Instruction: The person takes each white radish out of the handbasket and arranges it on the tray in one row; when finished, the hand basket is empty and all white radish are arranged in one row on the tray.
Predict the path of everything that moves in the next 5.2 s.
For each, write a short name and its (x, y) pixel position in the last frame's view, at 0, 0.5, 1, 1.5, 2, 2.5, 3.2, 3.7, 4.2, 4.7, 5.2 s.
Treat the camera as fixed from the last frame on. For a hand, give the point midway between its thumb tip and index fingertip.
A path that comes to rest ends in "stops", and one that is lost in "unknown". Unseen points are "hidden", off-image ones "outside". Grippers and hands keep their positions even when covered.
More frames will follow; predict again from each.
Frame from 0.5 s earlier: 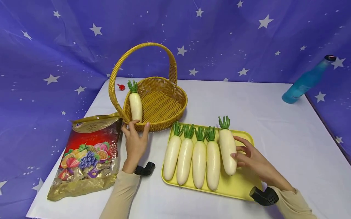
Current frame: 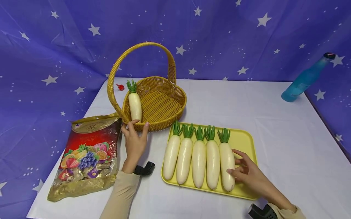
white radish with green top: (135, 106) (135, 106) (135, 106) (135, 106) (135, 106) (135, 106) (134, 106) (138, 104) (149, 99) (221, 121) (247, 163)
right hand: (229, 160) (228, 160) (226, 154) (198, 132) (147, 103) (139, 100) (134, 103) (138, 100) (153, 95) (226, 116) (251, 155)

